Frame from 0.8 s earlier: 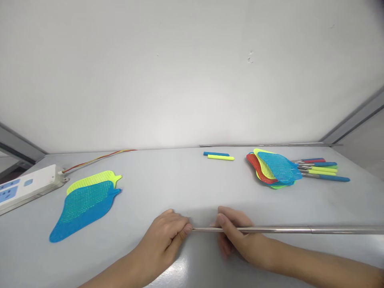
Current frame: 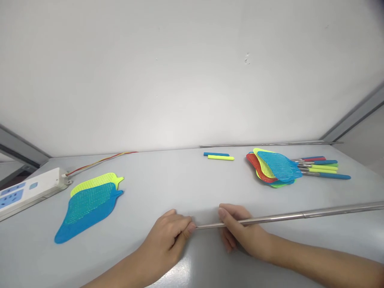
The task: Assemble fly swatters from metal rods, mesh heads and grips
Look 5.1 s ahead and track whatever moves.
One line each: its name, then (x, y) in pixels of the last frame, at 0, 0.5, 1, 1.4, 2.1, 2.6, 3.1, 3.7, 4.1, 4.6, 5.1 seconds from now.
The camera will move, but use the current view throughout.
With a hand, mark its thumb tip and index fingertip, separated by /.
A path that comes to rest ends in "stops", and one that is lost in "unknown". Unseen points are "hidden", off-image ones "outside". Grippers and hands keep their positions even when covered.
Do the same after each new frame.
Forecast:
telescopic metal rod: (287, 217) (286, 216) (285, 210) (282, 213) (282, 215) (283, 219) (284, 229) (284, 247) (285, 250) (285, 232) (285, 229)
left hand: (194, 224)/(183, 244) (192, 223)/(181, 243) (192, 223)/(188, 240) (196, 225)/(186, 237) (197, 224)/(189, 238) (194, 229)/(193, 239) (193, 237)/(190, 250) (196, 243)/(190, 257) (196, 247)/(187, 262) (200, 241)/(192, 258) (200, 240)/(195, 254)
right hand: (218, 210)/(225, 231) (221, 208)/(234, 235) (238, 196)/(243, 225) (227, 200)/(233, 227) (225, 202)/(231, 230) (220, 207)/(231, 239) (220, 218)/(231, 253) (218, 234)/(234, 252) (217, 239)/(233, 253) (213, 235)/(235, 249) (214, 229)/(225, 255)

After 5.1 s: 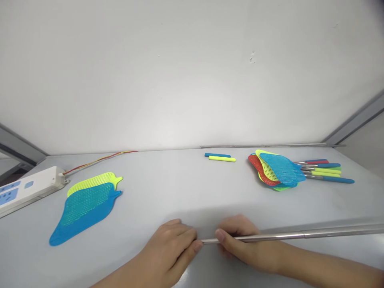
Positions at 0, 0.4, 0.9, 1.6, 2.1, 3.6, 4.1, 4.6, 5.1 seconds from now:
telescopic metal rod: (289, 235) (291, 242) (293, 264) (290, 249) (289, 254) (292, 243) (289, 214) (282, 197) (286, 221)
left hand: (200, 244)/(194, 258) (198, 246)/(195, 258) (199, 246)/(189, 263) (200, 246)/(189, 263) (200, 246)/(190, 263) (206, 243)/(202, 262) (205, 237)/(191, 259) (203, 237)/(196, 257) (202, 250)/(196, 266)
right hand: (215, 234)/(226, 261) (216, 233)/(224, 262) (215, 250)/(232, 260) (214, 240)/(231, 256) (214, 243)/(231, 259) (210, 244)/(224, 265) (221, 220)/(237, 244) (224, 204)/(239, 235) (217, 225)/(230, 264)

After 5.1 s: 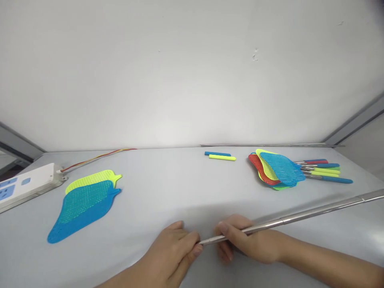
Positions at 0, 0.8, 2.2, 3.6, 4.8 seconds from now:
telescopic metal rod: (286, 220) (288, 234) (284, 204) (285, 229) (286, 219)
left hand: (201, 248)/(195, 264) (203, 250)/(197, 267) (195, 236)/(188, 255) (196, 240)/(190, 257) (198, 238)/(188, 258)
right hand: (217, 223)/(229, 261) (216, 234)/(226, 263) (230, 203)/(242, 239) (220, 224)/(228, 254) (236, 208)/(244, 238)

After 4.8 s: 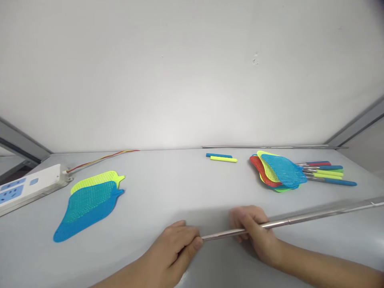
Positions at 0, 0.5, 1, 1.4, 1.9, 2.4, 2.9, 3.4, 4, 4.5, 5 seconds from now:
telescopic metal rod: (288, 221) (288, 240) (290, 247) (289, 247) (291, 255) (291, 241) (289, 253) (285, 219) (287, 227) (289, 235) (280, 204)
left hand: (200, 239)/(190, 259) (200, 244)/(193, 262) (202, 248)/(193, 267) (202, 248)/(193, 267) (204, 257)/(199, 275) (207, 254)/(201, 270) (207, 249)/(205, 258) (199, 231)/(191, 255) (201, 241)/(191, 262) (202, 240)/(193, 259) (196, 222)/(193, 246)
right hand: (238, 209)/(246, 240) (227, 226)/(233, 259) (221, 234)/(237, 255) (219, 236)/(236, 254) (217, 245)/(233, 261) (217, 237)/(231, 260) (215, 252)/(234, 255) (228, 210)/(235, 244) (221, 221)/(230, 255) (217, 240)/(239, 248) (258, 186)/(259, 218)

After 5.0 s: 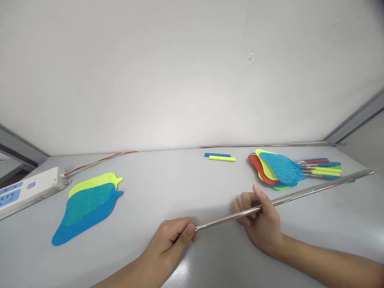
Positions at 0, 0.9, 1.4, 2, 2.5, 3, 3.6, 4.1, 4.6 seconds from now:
telescopic metal rod: (278, 202) (282, 214) (283, 221) (285, 226) (285, 227) (282, 226) (280, 213) (275, 212) (268, 234)
left hand: (195, 223)/(192, 247) (193, 230)/(181, 249) (192, 230)/(179, 250) (191, 231)/(178, 251) (191, 229)/(175, 249) (192, 229)/(177, 249) (188, 224)/(195, 221) (179, 219)/(188, 214) (190, 228)/(201, 216)
right hand: (256, 185)/(258, 217) (246, 199)/(250, 231) (244, 206)/(246, 237) (242, 210)/(244, 245) (237, 210)/(242, 248) (239, 209)/(238, 249) (234, 202)/(245, 229) (247, 193)/(251, 222) (223, 215)/(228, 248)

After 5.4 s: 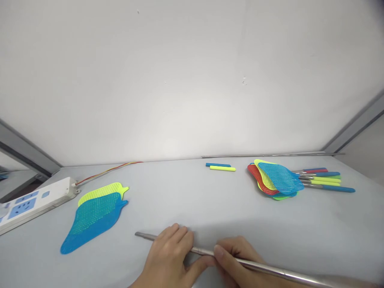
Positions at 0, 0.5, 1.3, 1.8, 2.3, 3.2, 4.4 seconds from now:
telescopic metal rod: (250, 265) (251, 268) (239, 273) (241, 275) (258, 264) (263, 257) (245, 274)
left hand: (209, 253)/(190, 253) (211, 257)/(184, 263) (206, 260)/(187, 270) (202, 259)/(191, 272) (206, 252)/(202, 258) (203, 244)/(191, 246) (205, 259)/(185, 271)
right hand: (217, 246)/(223, 278) (219, 249)/(225, 279) (207, 269)/(224, 272) (205, 271)/(221, 272) (213, 245)/(228, 276) (217, 235)/(225, 267) (213, 271)/(225, 278)

